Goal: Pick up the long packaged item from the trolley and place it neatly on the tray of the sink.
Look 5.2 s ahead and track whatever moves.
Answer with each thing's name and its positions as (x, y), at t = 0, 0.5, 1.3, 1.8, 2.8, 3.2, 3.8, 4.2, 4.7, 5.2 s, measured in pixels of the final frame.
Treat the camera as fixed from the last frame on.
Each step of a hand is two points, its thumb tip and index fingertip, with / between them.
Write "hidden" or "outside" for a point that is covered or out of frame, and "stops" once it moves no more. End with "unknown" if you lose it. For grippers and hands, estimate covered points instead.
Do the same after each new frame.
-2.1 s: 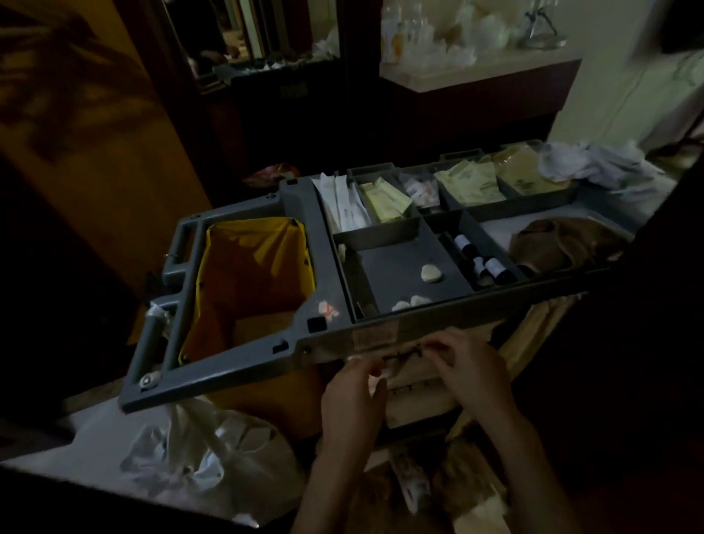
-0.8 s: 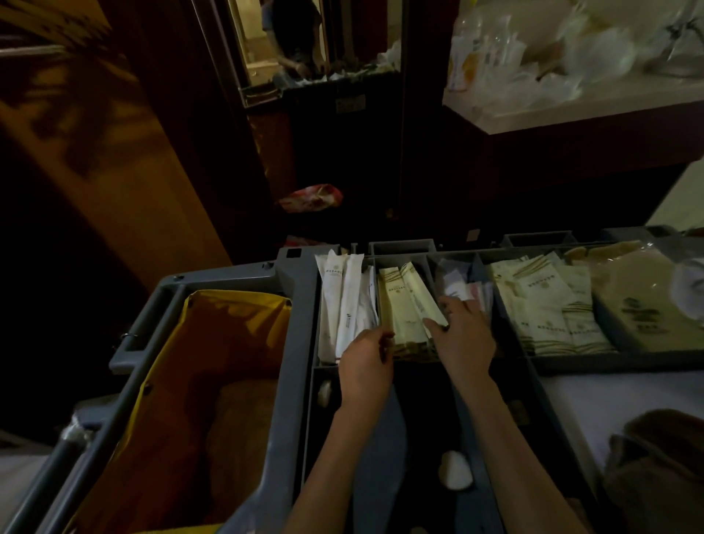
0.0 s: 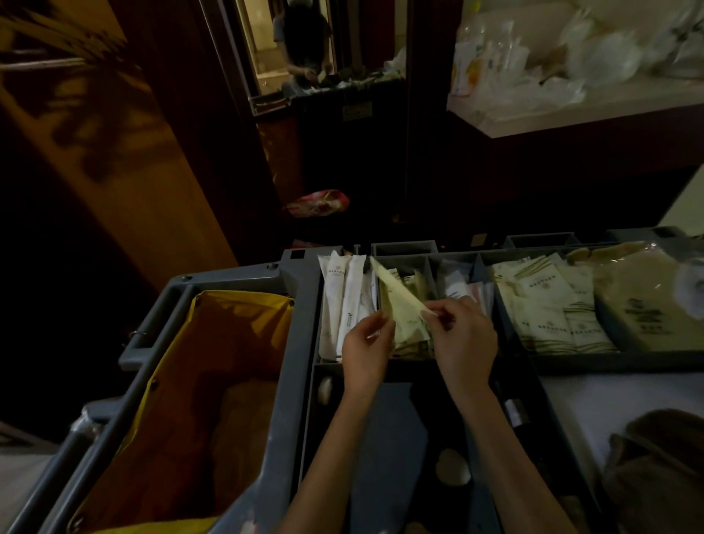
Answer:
long cream striped packet: (401, 293) (369, 305) (354, 338) (353, 340) (387, 327) (420, 338) (436, 457) outside hidden hidden
long cream striped packet: (405, 317) (405, 317) (397, 304) (399, 306) (413, 326) (450, 341) (490, 467) outside outside hidden
left hand: (390, 321)/(384, 311) (372, 315)/(379, 305) (353, 339)/(356, 332) (353, 340)/(353, 333) (407, 342)/(403, 323) (436, 357)/(433, 335) (463, 472)/(468, 457) outside outside unknown
right hand: (425, 311)/(429, 307) (386, 359)/(382, 350) (392, 307)/(398, 293) (397, 313)/(409, 289) (415, 329)/(410, 329) (446, 349)/(441, 348) (476, 478)/(476, 472) outside outside unknown

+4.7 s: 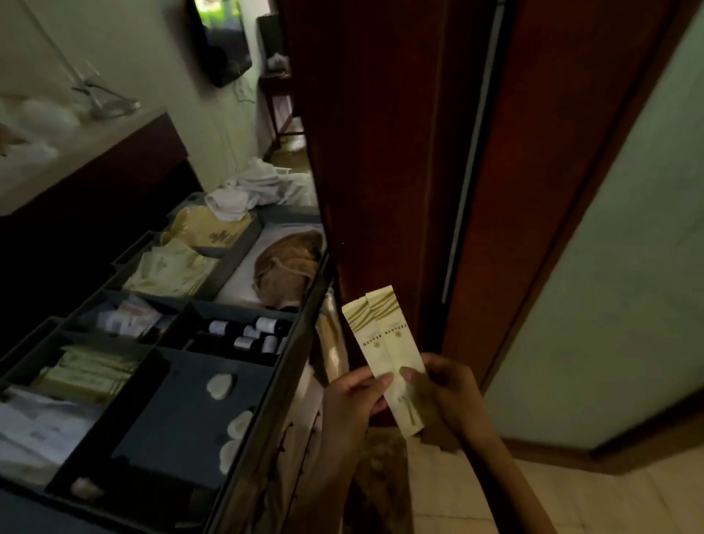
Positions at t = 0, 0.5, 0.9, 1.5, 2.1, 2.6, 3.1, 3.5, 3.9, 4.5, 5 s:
long cream striped packet: (376, 358) (635, 390) outside outside outside outside outside outside outside outside outside
long cream striped packet: (401, 352) (676, 398) outside outside outside outside outside outside outside outside outside
left hand: (388, 378)/(389, 365) (647, 423)/(661, 419) outside outside outside outside outside outside outside outside outside
right hand: (405, 370)/(401, 362) (669, 421)/(665, 410) outside outside outside outside outside outside outside outside outside

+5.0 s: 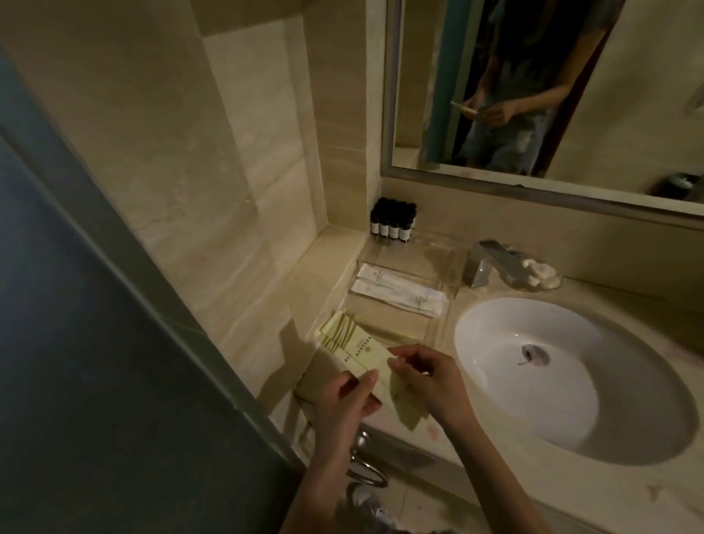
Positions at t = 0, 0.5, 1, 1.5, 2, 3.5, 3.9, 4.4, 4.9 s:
long cream striped packet: (361, 368) (353, 324) (367, 322) (368, 324) (362, 328) (370, 312) (370, 314) (370, 305) (379, 316)
long cream striped packet: (380, 363) (378, 308) (379, 317) (373, 322) (368, 321) hidden hidden hidden hidden
left hand: (376, 376)/(371, 369) (355, 337)/(353, 334) (366, 337)/(364, 332) (367, 338)/(365, 334) (361, 340)/(359, 338) (368, 332)/(365, 327) (374, 332)/(371, 325) (346, 340)/(343, 331) (291, 413)/(290, 402)
right hand: (393, 360)/(388, 355) (389, 305)/(385, 303) (388, 312)/(386, 311) (381, 320)/(379, 320) (376, 321)/(373, 321) (386, 329)/(380, 321) (384, 328)/(383, 323) (371, 322)/(364, 319) (309, 380)/(302, 378)

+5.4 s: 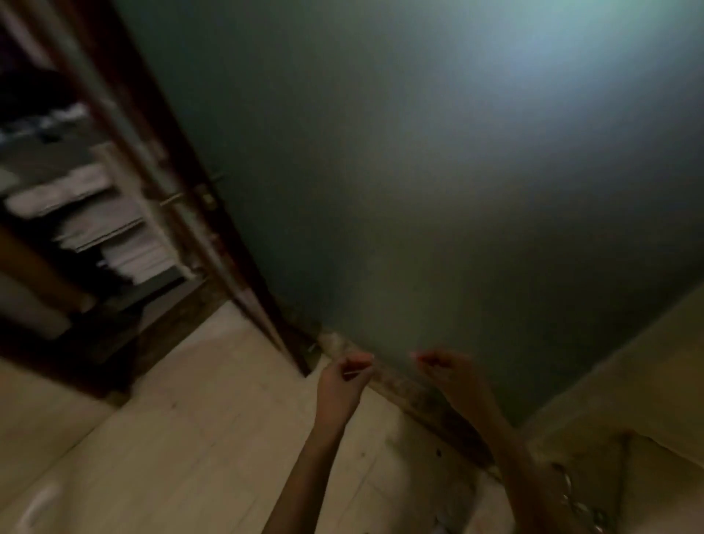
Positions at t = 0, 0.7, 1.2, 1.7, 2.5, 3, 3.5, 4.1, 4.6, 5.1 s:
left hand: (373, 371)/(374, 361) (155, 366)/(149, 354) (182, 302)/(175, 289) (127, 284)/(121, 273) outside outside outside outside outside outside
right hand: (416, 369)/(410, 366) (193, 343)/(182, 337) (207, 270)/(195, 267) (144, 258)/(134, 256) (6, 237)/outside outside (1, 170)/outside (9, 150)/(2, 145) outside (7, 131)/(4, 130)

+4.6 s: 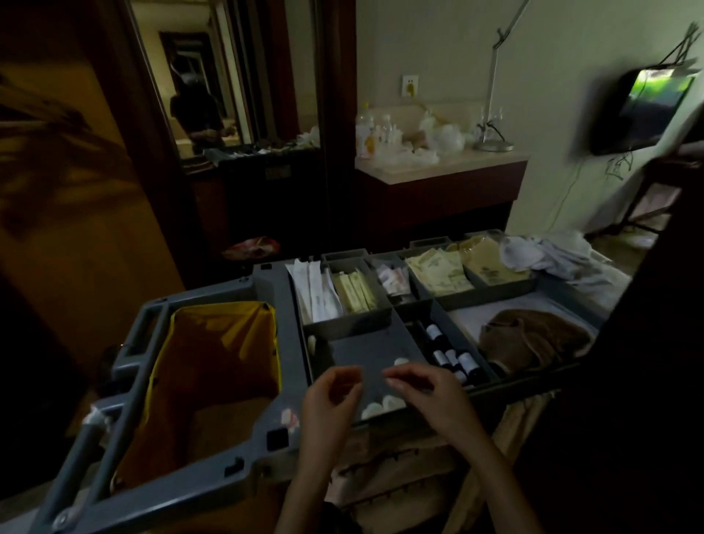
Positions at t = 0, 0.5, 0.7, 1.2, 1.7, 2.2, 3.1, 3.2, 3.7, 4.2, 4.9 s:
clear vanity kit sachet with pink file: (391, 280) (391, 280) (391, 280) (391, 280) (391, 280) (383, 272) (359, 279) (359, 279) (366, 284) stops
left hand: (361, 384)/(364, 372) (378, 354)/(383, 346) (382, 340)/(385, 332) (377, 305)/(380, 296) (384, 299)/(382, 289) (380, 299)/(378, 288) (365, 285)/(370, 283) (364, 287)/(369, 284) (368, 291)/(369, 293) stops
right hand: (390, 382)/(382, 374) (409, 354)/(402, 348) (407, 333)/(401, 327) (393, 306)/(390, 302) (401, 286)/(399, 281) (384, 281)/(386, 268) (376, 298)/(368, 283) (379, 296)/(370, 285) (391, 281)/(400, 264) (391, 295)/(397, 270) (401, 269)/(398, 272)

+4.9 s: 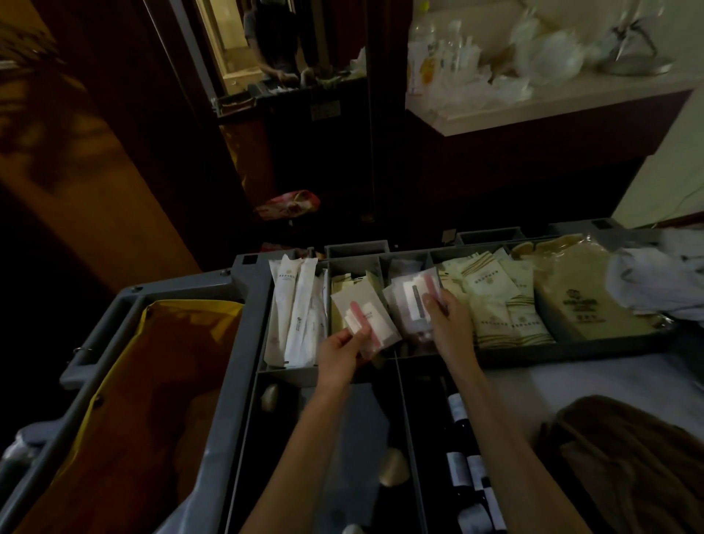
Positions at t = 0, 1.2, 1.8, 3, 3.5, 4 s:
clear vanity kit sachet with pink file: (366, 316) (346, 338) (364, 370) outside hidden hidden
clear vanity kit sachet with pink file and dark strip: (418, 299) (408, 340) (399, 376) outside hidden hidden
left hand: (366, 329)/(371, 331) (344, 348)/(350, 343) (372, 387)/(376, 373) outside unknown
right hand: (424, 296)/(419, 301) (412, 323)/(413, 319) (381, 358)/(390, 345) outside unknown

